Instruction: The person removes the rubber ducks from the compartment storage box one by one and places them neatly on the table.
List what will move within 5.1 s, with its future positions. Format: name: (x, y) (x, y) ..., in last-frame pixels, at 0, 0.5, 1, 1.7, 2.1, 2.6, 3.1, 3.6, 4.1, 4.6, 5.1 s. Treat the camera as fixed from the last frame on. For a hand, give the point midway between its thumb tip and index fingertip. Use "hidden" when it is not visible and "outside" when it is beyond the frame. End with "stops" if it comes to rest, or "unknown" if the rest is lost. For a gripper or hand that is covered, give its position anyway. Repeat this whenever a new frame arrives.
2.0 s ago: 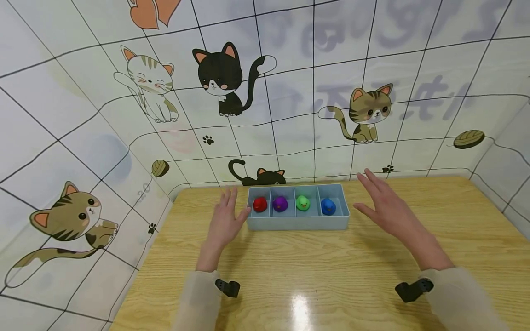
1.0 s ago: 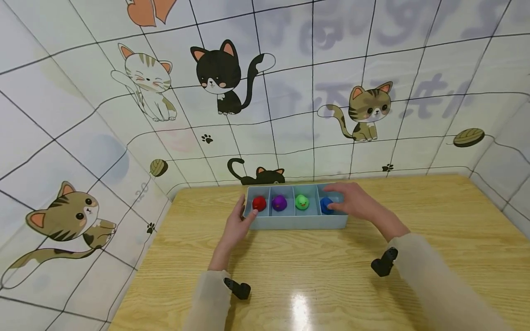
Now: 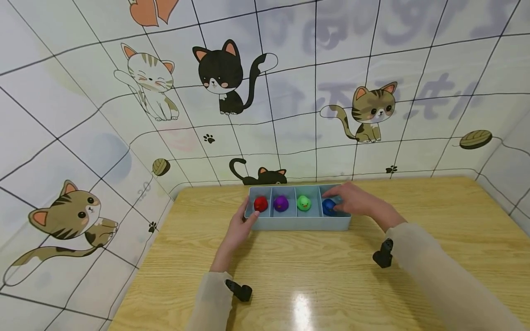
blue rubber duck: (329, 207) (329, 208) (329, 207) (334, 195) (349, 191) (362, 203) (362, 210) stops
right hand: (331, 203) (332, 206) (331, 206) (337, 196) (353, 191) (366, 204) (367, 210) (367, 211) (358, 194) (324, 190) (306, 197)

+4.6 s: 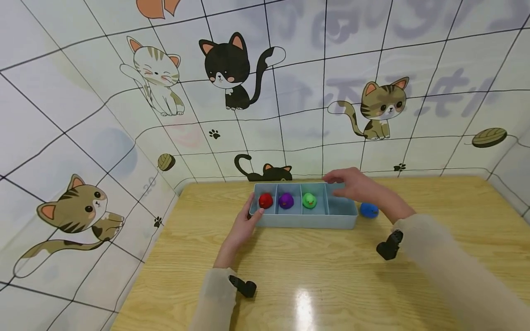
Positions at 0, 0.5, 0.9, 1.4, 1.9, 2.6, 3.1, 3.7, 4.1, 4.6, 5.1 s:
green rubber duck: (309, 200) (309, 200) (309, 200) (309, 201) (310, 203) (310, 199) (321, 191) (355, 188) (379, 193) (396, 205) (398, 210)
right hand: (331, 188) (312, 195) (310, 199) (310, 201) (311, 203) (313, 201) (326, 193) (361, 191) (384, 197) (401, 206) (403, 209)

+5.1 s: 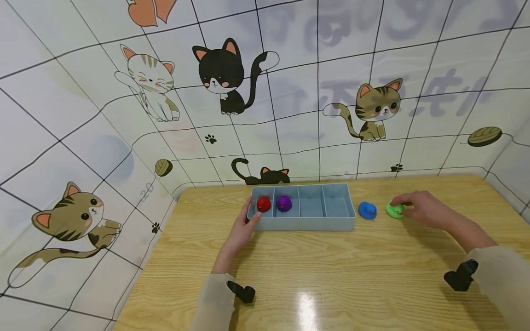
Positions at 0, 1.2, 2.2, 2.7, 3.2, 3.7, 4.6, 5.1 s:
right hand: (400, 210) (374, 193) (303, 195) (290, 197) (287, 200) (283, 202) stops

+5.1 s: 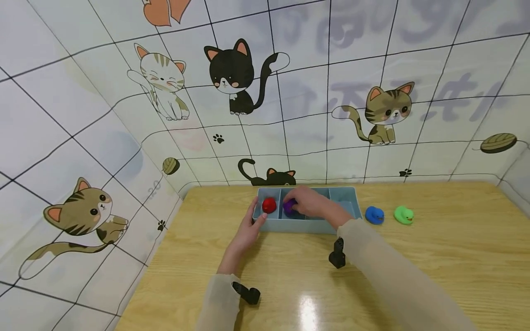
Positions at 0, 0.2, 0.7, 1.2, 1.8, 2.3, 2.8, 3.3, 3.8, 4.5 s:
purple rubber duck: (289, 208) (289, 207) (295, 199) (309, 196) (334, 198) (365, 194) (395, 193) (421, 203) (431, 214) (435, 216)
right hand: (290, 206) (291, 205) (296, 199) (312, 196) (338, 198) (368, 196) (400, 194) (428, 203) (439, 213) (441, 213)

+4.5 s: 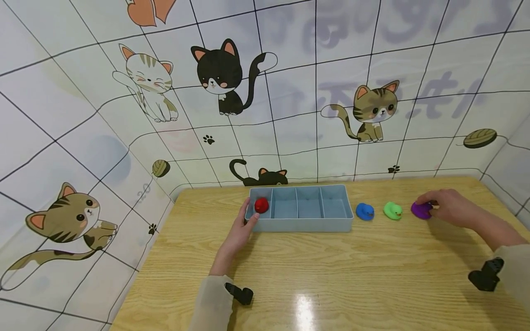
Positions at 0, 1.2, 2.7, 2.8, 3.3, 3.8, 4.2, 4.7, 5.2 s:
right hand: (427, 208) (331, 189) (260, 202) (260, 202) (260, 205) (260, 210) (259, 210) (261, 203) (268, 200)

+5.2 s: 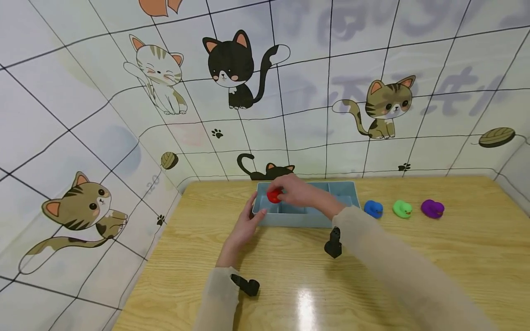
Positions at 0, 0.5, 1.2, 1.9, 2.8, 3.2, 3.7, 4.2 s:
red rubber duck: (274, 195) (287, 195) (321, 192) (376, 188) (422, 188) (438, 191) (464, 199) (468, 209)
right hand: (277, 195) (289, 196) (324, 192) (378, 188) (427, 188) (444, 192) (471, 200) (479, 208)

